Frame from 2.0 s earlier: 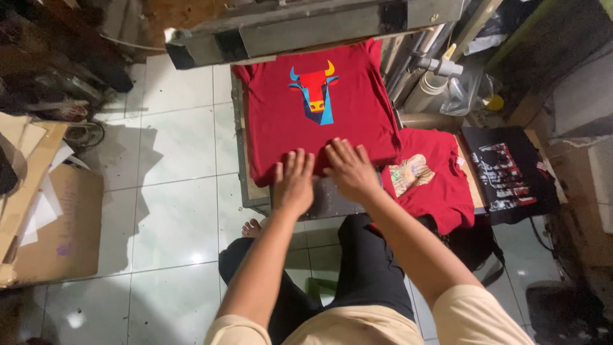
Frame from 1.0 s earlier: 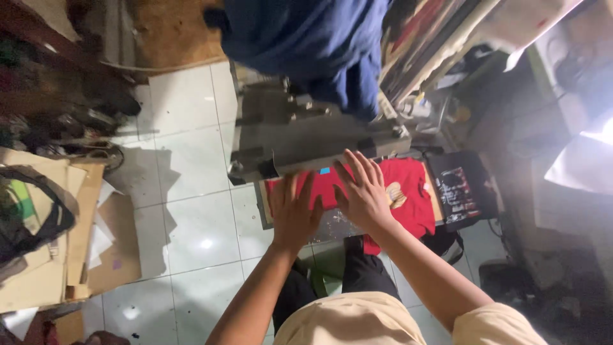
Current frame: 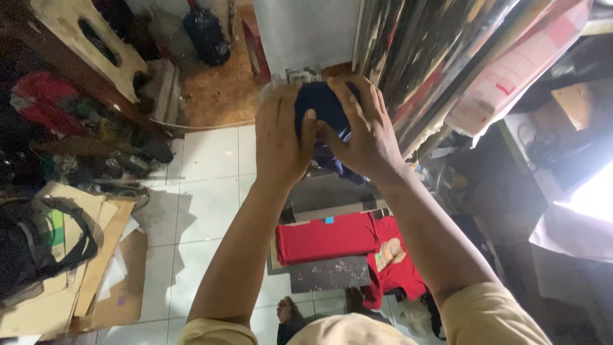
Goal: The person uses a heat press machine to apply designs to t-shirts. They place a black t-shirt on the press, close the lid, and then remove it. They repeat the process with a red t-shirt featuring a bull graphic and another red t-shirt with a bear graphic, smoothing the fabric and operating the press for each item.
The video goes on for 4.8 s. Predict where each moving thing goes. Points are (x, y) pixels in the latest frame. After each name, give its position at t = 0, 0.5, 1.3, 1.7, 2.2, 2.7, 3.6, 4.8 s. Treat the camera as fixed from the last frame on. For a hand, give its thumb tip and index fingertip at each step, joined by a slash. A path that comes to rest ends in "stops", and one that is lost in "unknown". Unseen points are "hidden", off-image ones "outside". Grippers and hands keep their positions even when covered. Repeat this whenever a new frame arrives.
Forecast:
heat press lid with blue cloth-wrapped handle: (324, 172) (320, 191) (322, 201) (323, 199) (323, 199) (321, 200) (321, 198) (328, 173)
left hand: (312, 109)/(301, 81) (321, 237)/(318, 220) (327, 268)/(326, 260) (326, 270)/(325, 260) (328, 268)/(326, 259) (327, 268)/(325, 260) (327, 269)/(324, 261) (305, 104)/(299, 91)
right hand: (319, 119)/(330, 75) (341, 239)/(340, 217) (343, 257)/(344, 259) (344, 256)/(343, 260) (341, 257)/(343, 260) (342, 256)/(344, 260) (343, 263)/(343, 258) (345, 108)/(350, 83)

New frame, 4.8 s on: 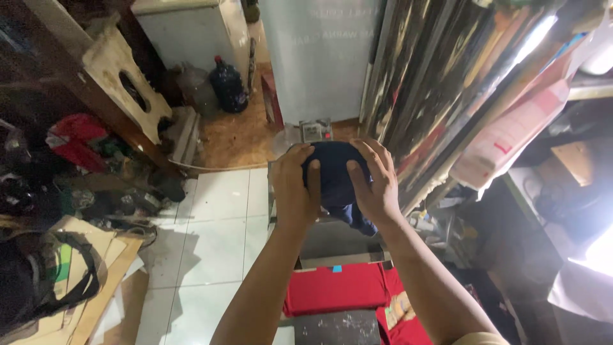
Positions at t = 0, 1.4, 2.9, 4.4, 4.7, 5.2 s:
red t-shirt with bull graphic: (335, 287) (328, 274) (331, 303) (334, 316) (333, 323) (341, 340)
heat press lid with blue cloth-wrapped handle: (335, 220) (272, 261) stops
left hand: (316, 158)/(311, 148) (301, 303)/(295, 289) (292, 330)/(283, 324) (293, 321)/(289, 322) (297, 325)/(290, 324) (280, 327)/(273, 324)
right hand: (351, 163)/(355, 142) (359, 292)/(364, 277) (383, 318)/(389, 316) (373, 318)/(382, 309) (375, 317)/(379, 319) (403, 318)/(412, 315)

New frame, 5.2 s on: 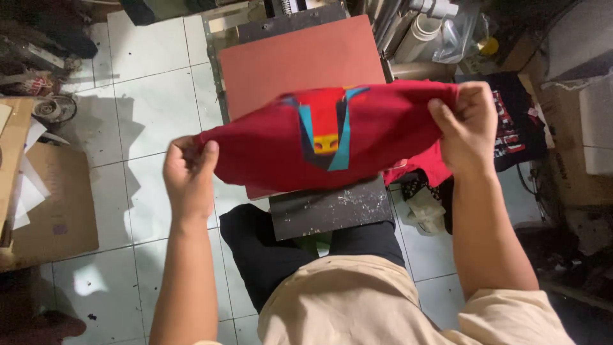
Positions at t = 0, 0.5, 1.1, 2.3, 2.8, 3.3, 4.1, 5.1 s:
red t-shirt with bull graphic: (326, 132) (320, 81) (315, 127) (339, 128) (407, 141) (482, 131) (510, 119) (510, 119)
red t-shirt with bear graphic: (423, 165) (423, 165) (423, 165) (423, 165) (423, 165) (423, 165) (423, 165) (573, 109)
left hand: (216, 142)/(206, 141) (211, 120)/(213, 114) (250, 184)/(249, 180) (238, 149)/(244, 135) (338, 91)/(343, 83) (474, 39)/(491, 30) (446, 104)/(455, 97) (462, 142)/(452, 120)
right hand: (436, 102)/(453, 93) (427, 76)/(429, 66) (401, 161)/(401, 155) (439, 150)/(433, 144) (504, 187)/(506, 178) (603, 192)/(606, 186) (462, 180)/(471, 173) (500, 96)/(498, 96)

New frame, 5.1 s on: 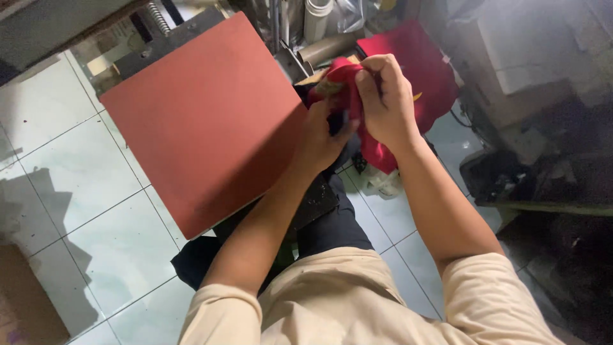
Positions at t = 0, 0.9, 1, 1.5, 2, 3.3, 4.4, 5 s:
red t-shirt with bear graphic: (356, 105) (249, 163) (248, 157) (225, 186) (209, 191) (212, 122) (221, 128) (223, 129)
left hand: (355, 122)/(342, 102) (218, 168)/(184, 137) (218, 173)/(210, 159) (139, 192)/(151, 181) (96, 232)/(89, 225) (187, 226)/(191, 213) (201, 230)/(196, 227) (198, 233)/(194, 234)
right hand: (363, 72)/(363, 72) (222, 153)/(195, 134) (229, 132)/(208, 110) (227, 146)/(210, 120) (269, 115)/(251, 122) (308, 139)/(298, 131) (320, 144)/(322, 130) (322, 157)/(325, 142)

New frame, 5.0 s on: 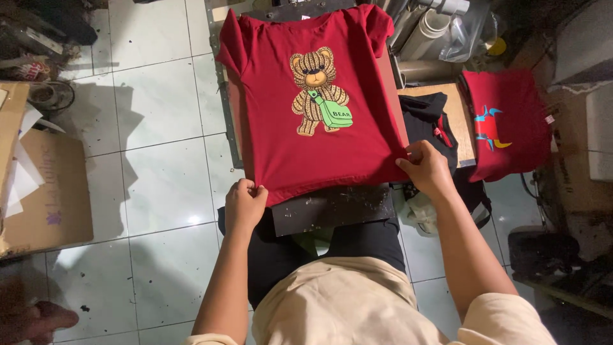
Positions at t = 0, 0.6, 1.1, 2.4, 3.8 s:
red t-shirt with bear graphic: (319, 105) (319, 100) (321, 100) (316, 93) (311, 56)
left hand: (262, 189)/(256, 189) (298, 161)/(285, 143) (297, 161)/(285, 144) (271, 183)/(244, 168) (285, 139)/(268, 116)
right hand: (399, 165)/(408, 152) (381, 89)/(389, 83) (388, 57)/(417, 26) (387, 160)/(407, 134) (356, 121)/(363, 100)

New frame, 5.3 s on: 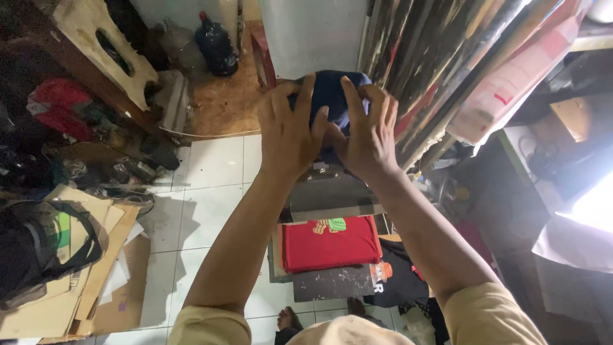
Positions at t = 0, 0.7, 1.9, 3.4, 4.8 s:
heat press lid with blue cloth-wrapped handle: (326, 177) (336, 201) (330, 213) (326, 207) (333, 205)
left hand: (326, 108)/(311, 76) (327, 187)/(321, 170) (332, 277)/(330, 268) (330, 273)/(328, 262) (327, 173)/(315, 155)
right hand: (328, 121)/(348, 83) (341, 191)/(352, 158) (347, 269)/(347, 267) (345, 268)/(342, 260) (349, 172)/(350, 147)

